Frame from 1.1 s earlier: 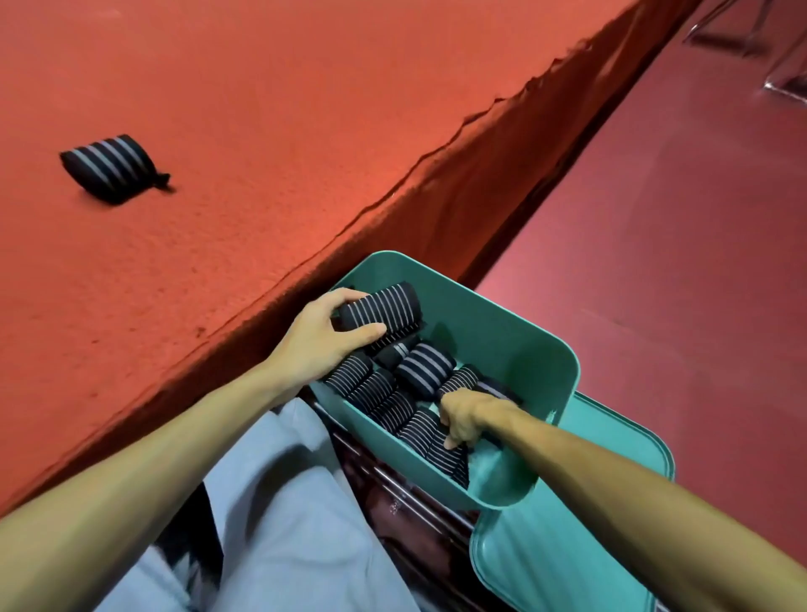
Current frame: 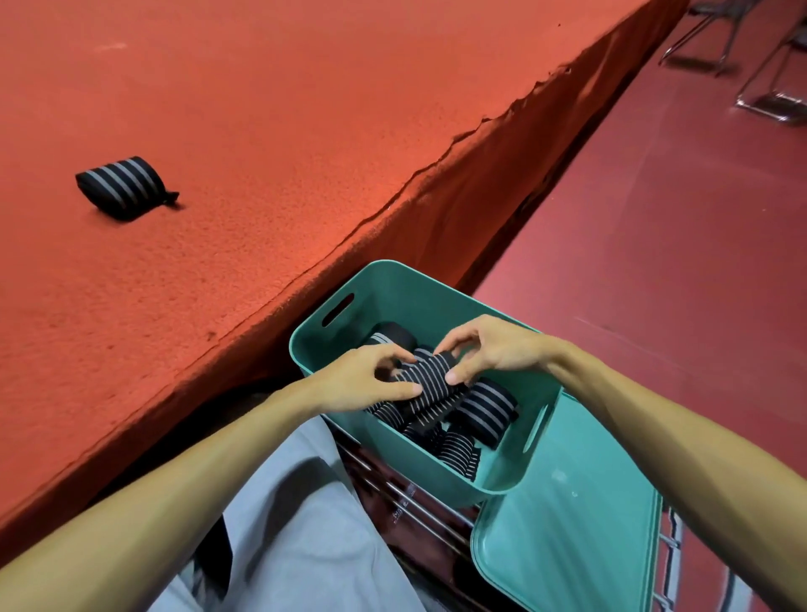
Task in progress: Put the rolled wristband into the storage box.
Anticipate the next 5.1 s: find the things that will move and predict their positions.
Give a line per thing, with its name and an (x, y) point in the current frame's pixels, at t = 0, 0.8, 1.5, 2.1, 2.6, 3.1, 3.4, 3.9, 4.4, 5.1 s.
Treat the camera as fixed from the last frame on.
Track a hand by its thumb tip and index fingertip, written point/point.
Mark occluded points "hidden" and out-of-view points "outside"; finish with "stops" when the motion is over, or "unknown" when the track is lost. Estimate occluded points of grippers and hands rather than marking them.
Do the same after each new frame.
black rolled wristband with thin stripes: (426, 380) (449, 392) hidden hidden (454, 389) stops
black rolled wristband with wide gray stripes: (122, 188) (122, 188) (122, 188) (137, 181) (190, 189) (384, 295) (388, 360) (355, 370) (361, 375) (370, 383)
left hand: (422, 391)/(418, 365) (358, 335)/(367, 325) (114, 222)/(110, 206) (155, 192)/(116, 184) (192, 206)/(180, 178) (386, 308)/(370, 286) (358, 330)/(361, 310) (342, 325)/(355, 313) (424, 348)/(434, 345) (504, 578)/(478, 549)
right hand: (447, 381)/(435, 360) (439, 397)/(429, 381) (196, 193)/(190, 195) (199, 195)/(184, 183) (202, 187)/(192, 150) (399, 294)/(384, 267) (392, 355)/(387, 330) (367, 369)/(365, 337) (501, 327)/(494, 311) (575, 578)/(585, 535)

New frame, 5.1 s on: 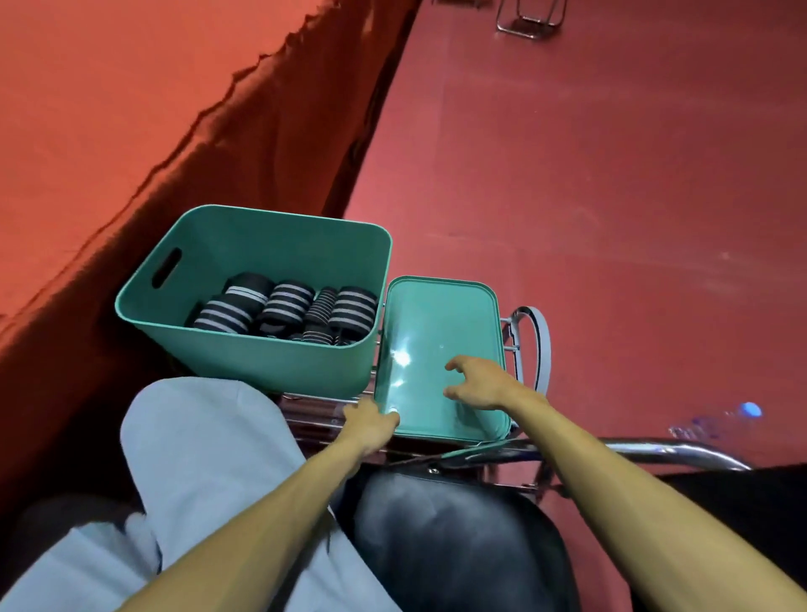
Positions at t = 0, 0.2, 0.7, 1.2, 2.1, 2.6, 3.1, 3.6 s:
teal plastic box lid: (443, 358) (450, 356) (462, 296) (426, 110) (287, 253) (279, 273) stops
left hand: (398, 418)/(379, 415) (389, 416)/(391, 416) (449, 338)/(456, 330) (355, 163)/(366, 144) (126, 287)/(114, 268) (113, 300)/(110, 281) (127, 307)/(114, 281) (135, 302)/(114, 286)
right hand: (446, 389)/(448, 362) (439, 402)/(444, 366) (485, 372)/(474, 350) (482, 185)/(482, 169) (384, 228)/(398, 211) (370, 251)/(378, 227) (382, 258)/(392, 245) (375, 263)/(389, 255)

